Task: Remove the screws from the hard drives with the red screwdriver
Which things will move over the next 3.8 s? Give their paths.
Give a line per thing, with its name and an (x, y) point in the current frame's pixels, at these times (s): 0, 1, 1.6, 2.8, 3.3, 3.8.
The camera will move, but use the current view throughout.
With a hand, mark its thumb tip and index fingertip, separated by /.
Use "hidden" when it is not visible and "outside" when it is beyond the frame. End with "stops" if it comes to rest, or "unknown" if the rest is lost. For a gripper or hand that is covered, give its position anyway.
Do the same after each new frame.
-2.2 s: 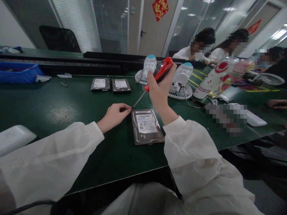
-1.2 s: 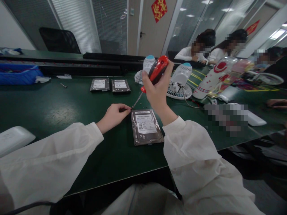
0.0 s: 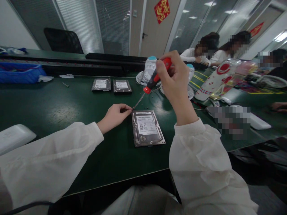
right hand: (157, 62)/(158, 65) (157, 65)/(156, 66) (158, 64)/(156, 68) (158, 69)/(161, 70) (158, 69)/(164, 69) (160, 75)/(164, 70)

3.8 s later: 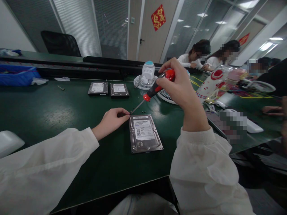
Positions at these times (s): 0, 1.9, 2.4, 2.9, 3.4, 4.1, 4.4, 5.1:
red and black screwdriver: (153, 91) hidden hidden (167, 89) (166, 115) (156, 119) stops
hard drive with white label: (145, 133) (145, 133) (145, 133) (145, 133) (145, 133) (142, 130) (142, 131) (202, 123)
left hand: (130, 115)/(130, 116) (130, 113)/(132, 115) (128, 109)/(132, 106) (130, 112)/(130, 110) (135, 117)/(133, 114) (127, 112)/(132, 114) (124, 108)/(130, 112) (126, 111)/(127, 113)

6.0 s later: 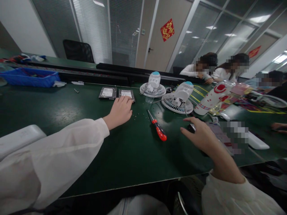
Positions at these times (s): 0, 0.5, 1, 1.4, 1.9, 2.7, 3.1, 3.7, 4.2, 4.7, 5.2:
red and black screwdriver: (157, 126) (157, 126) (157, 126) (157, 126) (157, 126) (157, 124) (163, 120) (164, 92) (176, 98) (168, 102) (162, 98)
hard drive with white label: (127, 95) (128, 95) (127, 96) (126, 103) (122, 112) (139, 146) (141, 145) (143, 145) (140, 148) stops
left hand: (132, 110)/(132, 103) (132, 103)/(130, 95) (132, 104)/(130, 98) (130, 113)/(129, 104) (128, 125)/(126, 114) (152, 168)/(148, 149) (159, 164)/(146, 146) (154, 149)/(143, 145) (147, 132)/(145, 124) (148, 133)/(145, 129) (147, 133)/(145, 128)
right hand: (180, 125)/(183, 119) (156, 117)/(158, 112) unknown

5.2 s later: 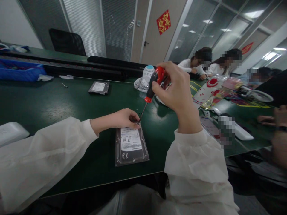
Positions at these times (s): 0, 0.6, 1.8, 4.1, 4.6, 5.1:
red and black screwdriver: (151, 90) (149, 95) (151, 96) hidden hidden hidden
left hand: (140, 128)/(138, 123) (140, 128)/(139, 122) (140, 127)/(139, 122) (140, 119)/(135, 121) (138, 115)/(133, 118) (133, 102)/(132, 103)
right hand: (153, 82)/(155, 72) (145, 80)/(149, 82) (146, 86)/(148, 82) unknown

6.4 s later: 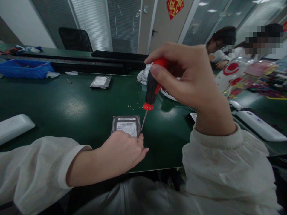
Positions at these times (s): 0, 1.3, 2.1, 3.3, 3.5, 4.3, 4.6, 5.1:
red and black screwdriver: (151, 96) (154, 97) (153, 94) (157, 94) (157, 94) (180, 81) (178, 81) (190, 77)
left hand: (145, 148)/(141, 137) (138, 160)/(141, 148) (137, 153)/(140, 141) (140, 153)/(139, 141) (144, 160)/(138, 143) (141, 125)/(138, 124) (137, 125)/(137, 125) (136, 127)/(137, 125)
right hand: (149, 67)/(148, 71) (150, 80)/(154, 80) (149, 71)/(157, 79) (153, 71)/(163, 82) (159, 75)/(151, 74) (192, 66)/(182, 60) (187, 64)/(179, 61) (200, 57)/(194, 54)

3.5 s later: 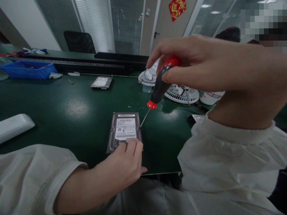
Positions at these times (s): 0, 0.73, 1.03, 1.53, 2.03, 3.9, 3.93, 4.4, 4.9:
red and black screwdriver: (157, 94) (181, 80) (179, 81) (191, 76) (197, 73) stops
left hand: (143, 163)/(137, 145) (140, 126)/(138, 125) (136, 126)/(137, 127) (136, 128)/(136, 126) (137, 128)/(136, 130) (138, 130)/(137, 129) (138, 130)/(137, 129) (140, 128)/(134, 132) (140, 128)/(134, 131)
right hand: (158, 73)/(150, 74) (194, 63)/(183, 57) (188, 62)/(179, 59) (203, 54)/(196, 51) (210, 49)/(202, 48) (206, 54)/(199, 47) (206, 55)/(199, 47) (209, 52)/(198, 51) (203, 54)/(196, 49)

